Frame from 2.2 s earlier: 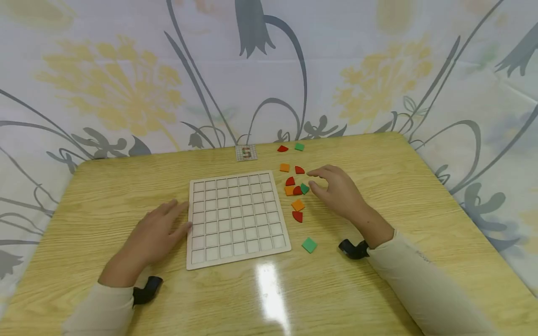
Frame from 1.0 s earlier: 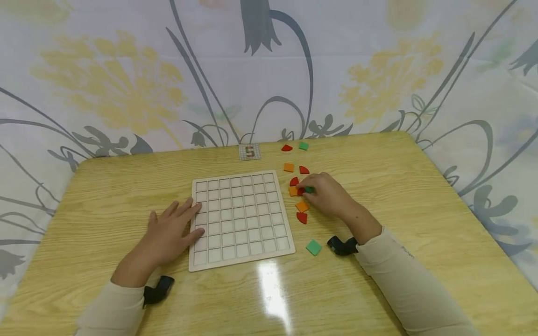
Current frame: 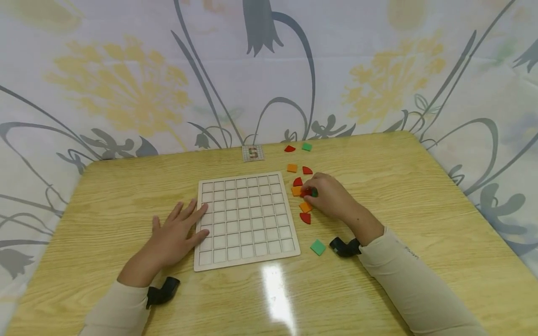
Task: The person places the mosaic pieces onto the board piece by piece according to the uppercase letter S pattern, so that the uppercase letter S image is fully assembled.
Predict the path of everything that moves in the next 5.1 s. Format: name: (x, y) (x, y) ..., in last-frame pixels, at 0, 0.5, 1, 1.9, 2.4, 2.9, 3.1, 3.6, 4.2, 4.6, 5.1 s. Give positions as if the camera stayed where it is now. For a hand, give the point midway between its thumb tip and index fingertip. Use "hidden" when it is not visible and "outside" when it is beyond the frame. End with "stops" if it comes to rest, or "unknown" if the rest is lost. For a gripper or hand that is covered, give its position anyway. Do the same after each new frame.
red quarter-circle mosaic piece: (303, 192) (307, 192) (308, 187) (290, 180) (275, 175) (262, 170) (259, 172) (258, 184) (261, 191) stops
right hand: (304, 196) (305, 198) (305, 191) (288, 183) (276, 176) (263, 171) (260, 172) (259, 183) (262, 189) stops

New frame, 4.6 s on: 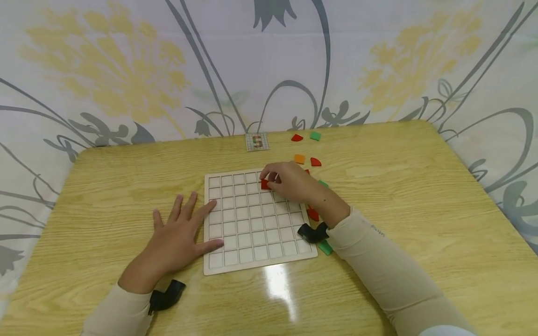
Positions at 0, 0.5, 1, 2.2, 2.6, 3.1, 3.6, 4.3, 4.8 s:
right hand: (266, 183) (264, 184) (264, 186) (264, 187) (264, 182) (279, 162) (293, 155) (298, 160) (299, 162)

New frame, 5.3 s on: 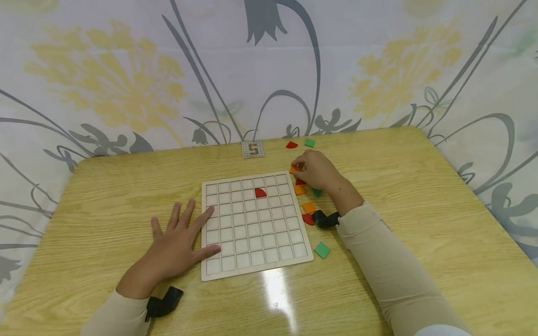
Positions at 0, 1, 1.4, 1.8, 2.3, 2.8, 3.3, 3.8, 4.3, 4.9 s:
orange square mosaic piece: (294, 169) (295, 170) (294, 170) (294, 170) (294, 170) (295, 167) (289, 164) (281, 162) (267, 164) (250, 174)
right hand: (294, 170) (293, 171) (293, 171) (293, 171) (293, 171) (293, 168) (289, 166) (281, 165) (267, 166) (250, 176)

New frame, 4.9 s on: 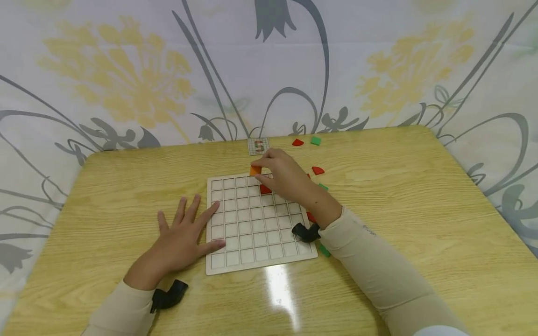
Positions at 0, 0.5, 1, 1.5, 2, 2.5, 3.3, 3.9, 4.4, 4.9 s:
orange square mosaic piece: (256, 171) (252, 180) (254, 189) stops
right hand: (256, 172) (252, 180) (253, 190) (253, 190) (253, 190) (253, 190) (252, 190) (253, 191) (273, 157) (295, 142)

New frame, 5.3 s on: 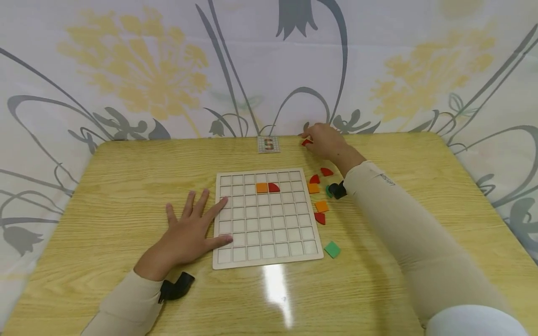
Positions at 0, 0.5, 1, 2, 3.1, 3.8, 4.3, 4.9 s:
red quarter-circle mosaic piece: (307, 143) (307, 143) (306, 146) (308, 152) (292, 159) (266, 169) (256, 176) (250, 185)
right hand: (306, 142) (307, 143) (307, 148) (311, 154) (290, 162) (269, 170) (258, 179) (252, 185)

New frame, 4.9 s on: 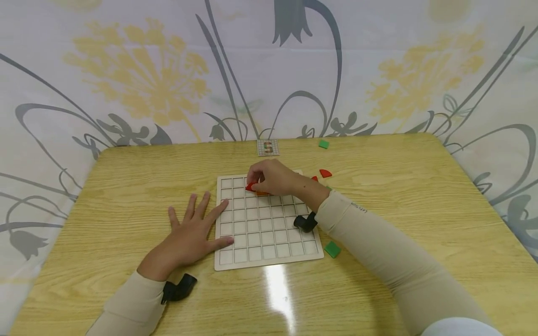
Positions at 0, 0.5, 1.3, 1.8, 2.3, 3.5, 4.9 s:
right hand: (252, 187) (250, 190) (251, 192) (251, 192) (258, 181) (320, 144) (324, 154)

